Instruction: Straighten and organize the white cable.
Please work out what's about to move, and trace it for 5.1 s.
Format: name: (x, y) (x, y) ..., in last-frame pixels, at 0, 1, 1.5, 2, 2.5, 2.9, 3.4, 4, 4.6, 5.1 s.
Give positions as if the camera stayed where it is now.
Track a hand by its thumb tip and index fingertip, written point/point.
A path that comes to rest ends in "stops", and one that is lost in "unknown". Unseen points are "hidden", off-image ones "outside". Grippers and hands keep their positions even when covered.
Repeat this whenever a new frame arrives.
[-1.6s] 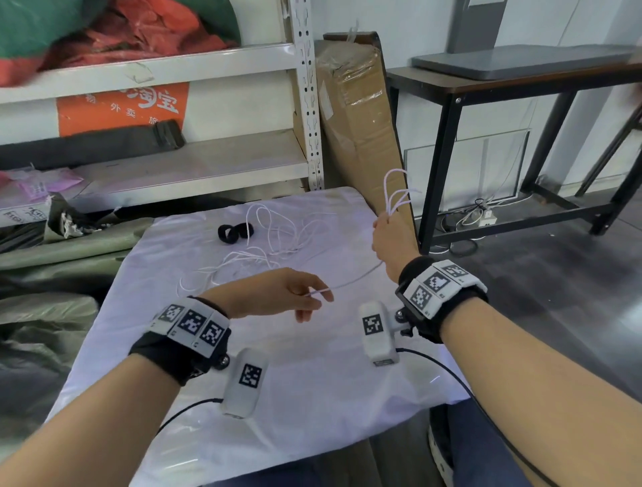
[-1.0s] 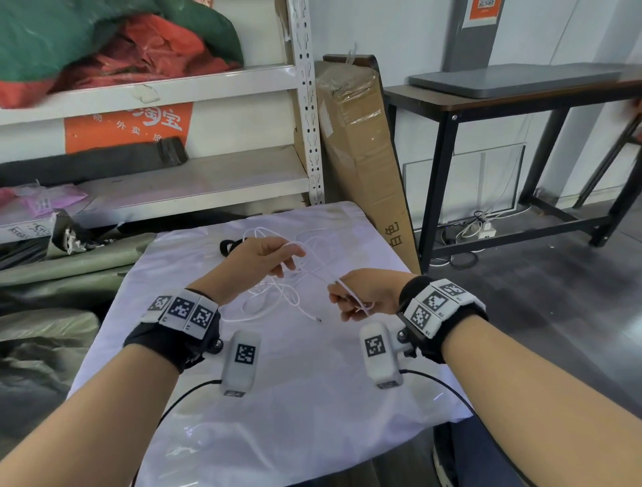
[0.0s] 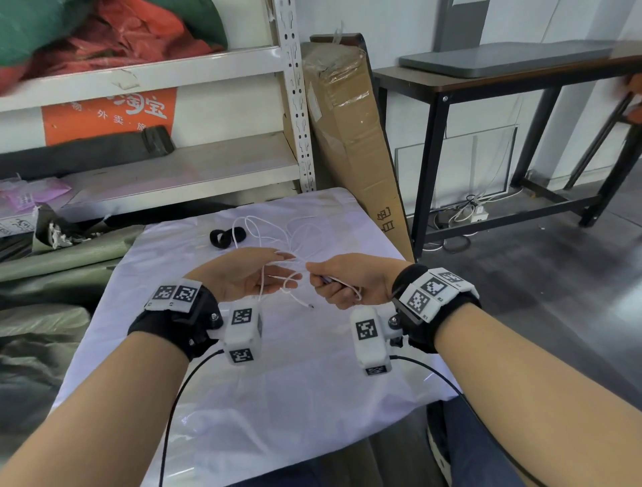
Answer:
white cable: (291, 266) (285, 262) (291, 231) (295, 230) (286, 241) (325, 249) (261, 263) (252, 272) (293, 269) (297, 252)
left hand: (286, 256)/(297, 262) (272, 243)/(279, 242) (262, 182)/(269, 170) (259, 186)/(267, 171) (264, 207)/(276, 197) (316, 256)/(322, 255) (257, 239)/(256, 260) (263, 236)/(249, 253) (288, 266)/(298, 258) (268, 243)/(296, 243)
right hand: (307, 264)/(322, 282) (309, 260)/(315, 283) (296, 227)/(284, 248) (299, 216)/(295, 238) (286, 243)/(285, 261) (337, 211)/(329, 219) (395, 227)/(393, 226) (387, 232)/(380, 236) (315, 233)/(310, 251) (344, 217)/(339, 225)

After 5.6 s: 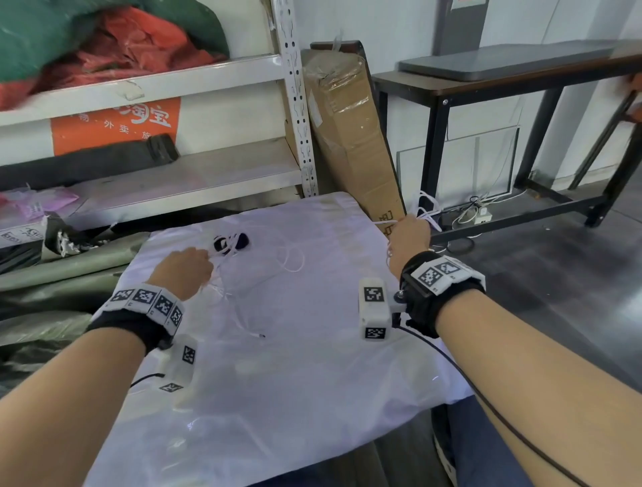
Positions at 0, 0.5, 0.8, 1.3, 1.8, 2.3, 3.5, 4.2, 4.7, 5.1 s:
white cable: (229, 256) (345, 210) (290, 252) (351, 237) (318, 282) (305, 265) (296, 251) (293, 246) (292, 234) (284, 228)
left hand: (200, 273)/(208, 278) (309, 226)/(313, 212) (287, 238)/(293, 247) (352, 283)/(361, 268) (321, 289)/(323, 304) (298, 232)/(303, 250) (288, 216)/(292, 212) (278, 207)/(277, 215) (263, 200)/(270, 203) (258, 183)/(261, 185)
right hand: (387, 225)/(403, 214) (340, 211)/(335, 221) (356, 216)/(354, 222) (357, 208)/(349, 209) (391, 215)/(385, 222) (316, 261)/(324, 286) (308, 256)/(315, 278) (303, 264)/(311, 284) (311, 240)/(302, 255) (294, 232)/(292, 262)

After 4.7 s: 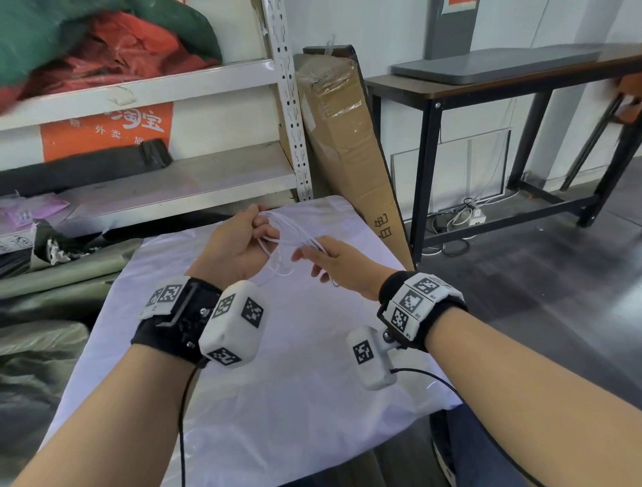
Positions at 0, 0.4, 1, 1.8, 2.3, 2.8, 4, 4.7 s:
white cable: (286, 239) (278, 233) (276, 278) (239, 254) (274, 296) (276, 307) (277, 302) (302, 267)
left hand: (256, 205)/(264, 208) (251, 189)/(254, 190) (271, 267)/(267, 245) (164, 238)/(170, 238) (229, 245)/(231, 224) (242, 295)/(235, 296) (267, 319)/(276, 303) (277, 273)/(285, 283)
right hand: (306, 246)/(297, 260) (288, 238)/(287, 268) (336, 225)/(333, 235) (381, 242)/(381, 231) unknown

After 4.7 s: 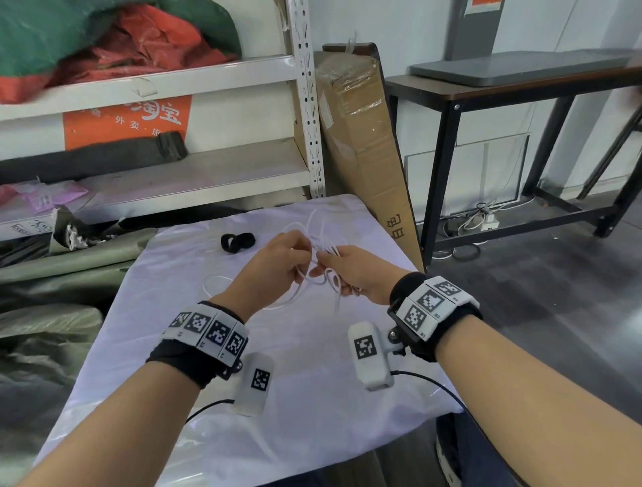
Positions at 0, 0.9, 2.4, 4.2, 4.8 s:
white cable: (316, 263) (306, 269) (319, 255) (318, 290) (324, 272)
left hand: (291, 268)/(298, 278) (214, 257)/(231, 253) (235, 253)/(248, 262) (253, 239)/(265, 243) (322, 281)/(316, 285)
right hand: (319, 249)/(318, 271) (377, 232)/(362, 247) (404, 240)/(406, 240) (401, 246)/(397, 252) (384, 249)/(380, 258)

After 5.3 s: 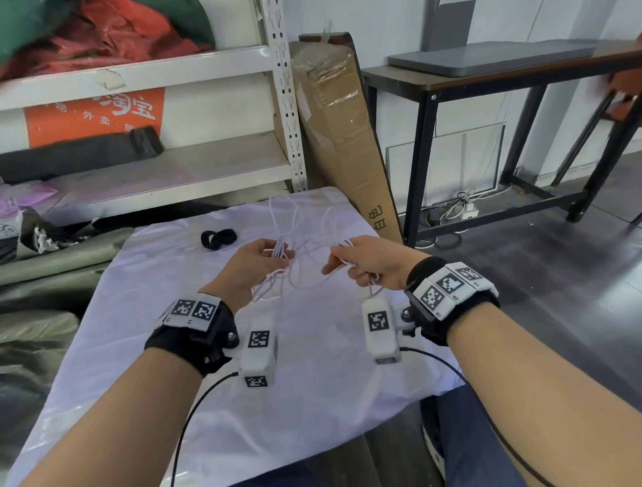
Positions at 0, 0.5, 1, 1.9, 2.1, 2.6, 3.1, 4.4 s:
white cable: (293, 253) (297, 252) (290, 253) (300, 259) (301, 257) (299, 257) (299, 265) (295, 268)
left hand: (288, 263)/(290, 250) (285, 244)/(296, 240) (285, 253)/(292, 242) (293, 255)/(303, 253) (299, 254)/(309, 246) (292, 251)/(276, 251) (303, 262)/(300, 272) (287, 257)/(285, 254)
right hand: (332, 249)/(334, 262) (317, 264)/(321, 277) (366, 230)/(362, 237) (325, 250)/(319, 254) (319, 253)/(316, 255) (310, 257)/(312, 265) (306, 262)/(314, 270) (322, 242)/(318, 256)

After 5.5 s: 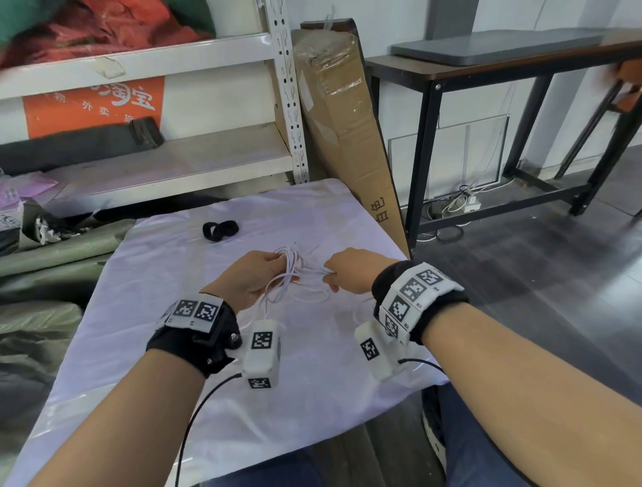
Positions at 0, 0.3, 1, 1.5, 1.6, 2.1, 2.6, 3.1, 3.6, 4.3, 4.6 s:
white cable: (296, 271) (298, 277) (297, 275) (289, 275) (290, 271) (290, 258) (291, 262) (282, 214) (293, 225) (331, 245) (339, 245)
left hand: (293, 256)/(300, 269) (292, 259)/(296, 274) (294, 274)/(299, 275) (281, 263)/(280, 269) (282, 255)/(283, 262) (267, 222)/(279, 222) (195, 149)/(211, 143) (233, 158)/(248, 153) (276, 174)/(292, 174) (283, 225)/(288, 226) (321, 296)/(318, 278)
right hand: (329, 280)/(337, 286) (330, 293)/(335, 293) (336, 277)/(335, 283) (317, 280)/(331, 295) (316, 277)/(328, 289) (311, 254)/(313, 230) (323, 270)/(320, 255) (304, 211)/(311, 185) (276, 230)/(277, 216) (312, 184)/(315, 206) (321, 177)/(323, 201)

